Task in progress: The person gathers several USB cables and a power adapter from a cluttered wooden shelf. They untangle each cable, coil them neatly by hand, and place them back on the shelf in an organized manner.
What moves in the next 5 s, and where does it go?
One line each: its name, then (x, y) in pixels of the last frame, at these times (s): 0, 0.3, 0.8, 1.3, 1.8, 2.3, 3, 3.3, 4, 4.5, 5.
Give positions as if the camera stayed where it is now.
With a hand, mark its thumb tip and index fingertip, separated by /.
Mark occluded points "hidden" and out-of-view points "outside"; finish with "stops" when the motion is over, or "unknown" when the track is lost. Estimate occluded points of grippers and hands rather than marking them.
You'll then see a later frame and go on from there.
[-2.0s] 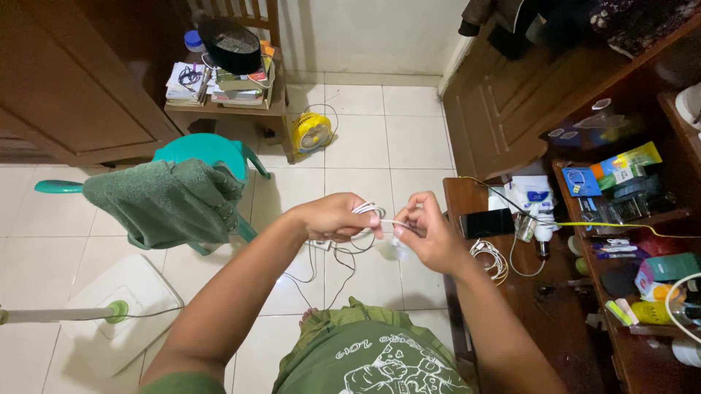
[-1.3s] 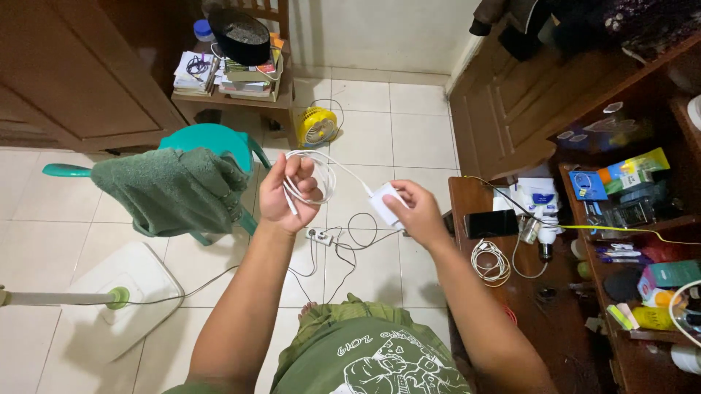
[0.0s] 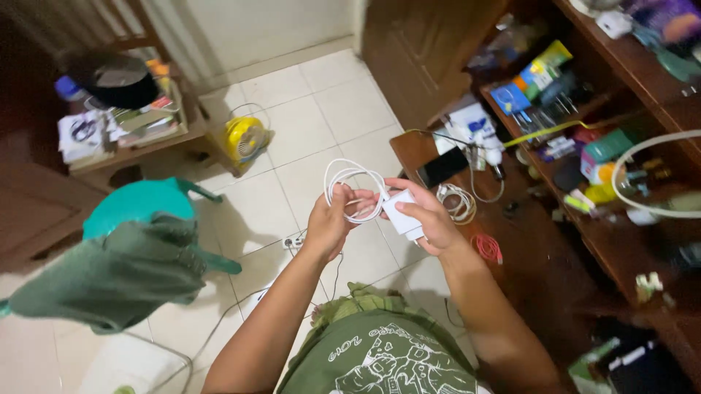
white charger with white cable: (381, 204) (439, 205) (629, 209) outside outside outside outside outside stops
white charger with yellow-black cable: (542, 132) (542, 132) (542, 132) (542, 132) (542, 132) (542, 132) (542, 132) (542, 132) (515, 132) (500, 95) outside
left hand: (336, 182)/(355, 193) (394, 171)/(409, 189) (588, 170)/(583, 187) outside outside outside outside outside (511, 130)/(517, 127) (508, 91)/(514, 86) outside
right hand: (398, 205)/(385, 182) (463, 209)/(448, 186) (678, 221)/(669, 195) outside outside outside outside outside (584, 135)/(597, 122) outside outside

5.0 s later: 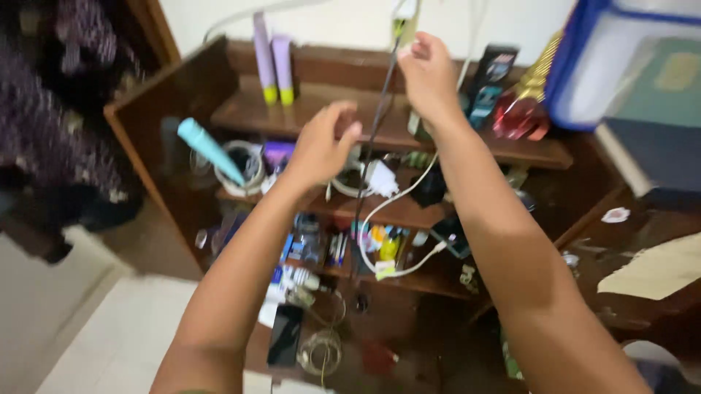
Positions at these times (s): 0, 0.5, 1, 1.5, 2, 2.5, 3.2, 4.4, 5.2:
white charger with yellow-black cable: (401, 33) (401, 14) (394, 58) (242, 293) (204, 359) outside outside outside outside
left hand: (355, 130)/(349, 107) (405, 21)/(402, 26) (292, 226)/(303, 240) outside outside outside outside outside outside
right hand: (404, 52)/(420, 33) (402, 15)/(401, 19) (403, 55)/(397, 48) (248, 286)/(245, 278) (222, 329)/(223, 321) outside outside outside outside

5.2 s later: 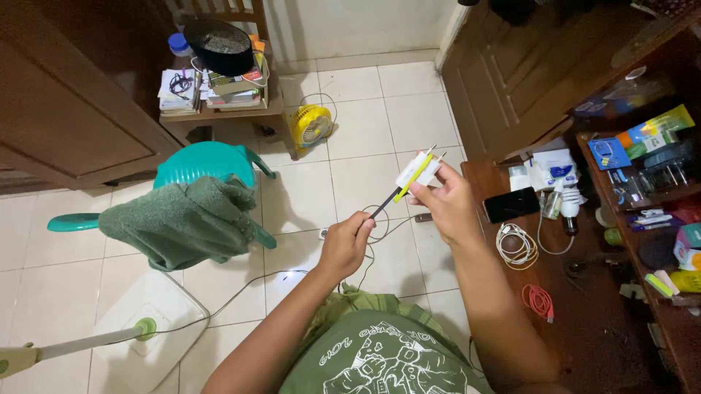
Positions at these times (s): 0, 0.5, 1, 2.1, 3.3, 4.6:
white charger with yellow-black cable: (417, 174) (435, 159) (394, 187) (415, 181) (397, 216) (403, 250)
left hand: (371, 222)/(371, 223) (363, 241)/(360, 251) (359, 229)/(371, 216) (394, 220)/(391, 216) (396, 180)/(399, 177) (421, 225)/(425, 228)
right hand: (412, 184)/(417, 155) (427, 170)/(436, 144) (393, 199)/(390, 173) (415, 194)/(425, 166) (403, 227)/(406, 197) (407, 263)/(424, 237)

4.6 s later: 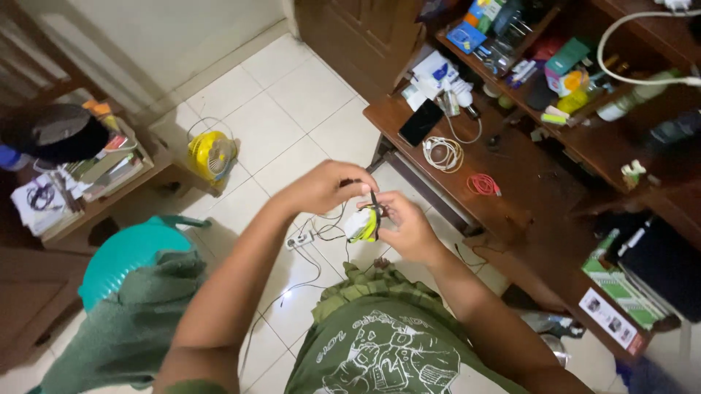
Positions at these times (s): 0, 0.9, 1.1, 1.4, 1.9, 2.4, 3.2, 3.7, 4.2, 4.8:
white charger with yellow-black cable: (364, 223) (495, 243) (505, 262) (533, 257) (663, 123) outside outside outside hidden hidden
white USB cable: (441, 153) (441, 153) (441, 153) (441, 153) (441, 153) (441, 153) (441, 153) (441, 153) (441, 153) (449, 178)
beige USB cable: (446, 158) (446, 158) (446, 158) (446, 158) (446, 158) (446, 158) (446, 158) (446, 158) (446, 158) (452, 181)
left hand: (365, 192)/(370, 193) (475, 243)/(478, 238) (519, 237)/(520, 231) (526, 223)/(530, 225) (643, 153)/(663, 98) outside outside outside (444, 130)/(449, 116) (438, 176)/(434, 173)
right hand: (374, 232)/(374, 201) (489, 248)/(490, 223) (494, 266)/(503, 231) (543, 266)/(550, 233) (676, 144)/(699, 103) outside outside outside (491, 149)/(497, 137) (461, 183)/(468, 173)

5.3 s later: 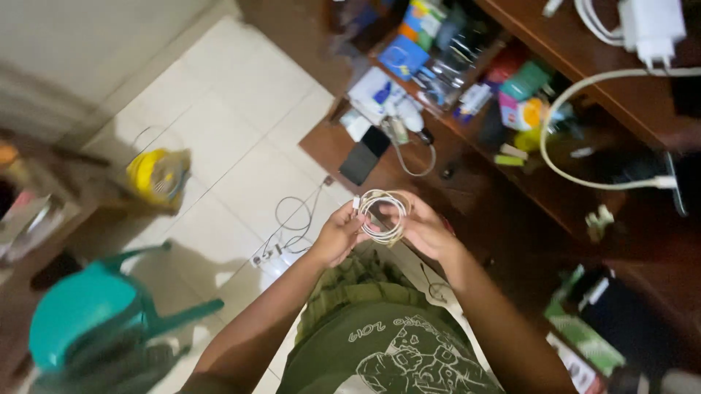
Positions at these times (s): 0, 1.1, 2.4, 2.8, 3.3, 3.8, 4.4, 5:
white USB cable: (380, 216) outside outside outside outside outside outside outside
beige USB cable: (384, 220) outside outside outside (176, 315) (189, 284) outside (161, 355)
left hand: (362, 217)/(370, 207) outside outside outside outside outside outside outside
right hand: (400, 221)/(396, 197) outside outside (147, 277)/(155, 298) (274, 143)/(279, 159) (216, 204)/(219, 199) outside outside

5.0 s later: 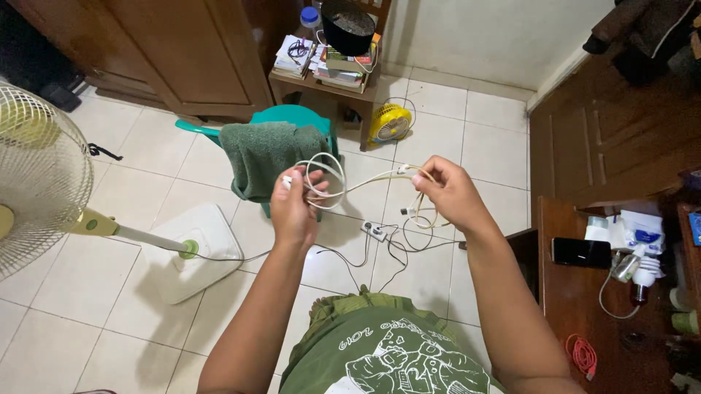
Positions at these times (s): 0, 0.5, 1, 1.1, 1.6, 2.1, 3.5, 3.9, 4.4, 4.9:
white USB cable: (325, 181) (296, 186) (361, 177) (371, 183) (351, 184) (369, 181) (600, 256) (585, 228) (561, 144) (628, 188)
beige USB cable: (416, 197) (453, 177) (379, 188) (388, 191) (427, 172) (565, 206) outside outside outside outside
left hand: (293, 174)/(302, 168) (253, 185)/(260, 180) (333, 181)/(343, 184) (342, 183)/(352, 187) (321, 185)/(335, 187) (347, 170)/(358, 172) (598, 227)/(596, 242) (603, 197)/(602, 211) (565, 121)/(568, 127) (606, 171)/(615, 181)
right hand: (417, 177)/(422, 182) (505, 153)/(504, 154) (384, 213)/(388, 183) (381, 209)/(385, 184) (460, 172)/(453, 177) (627, 210)/(615, 224) outside outside outside outside

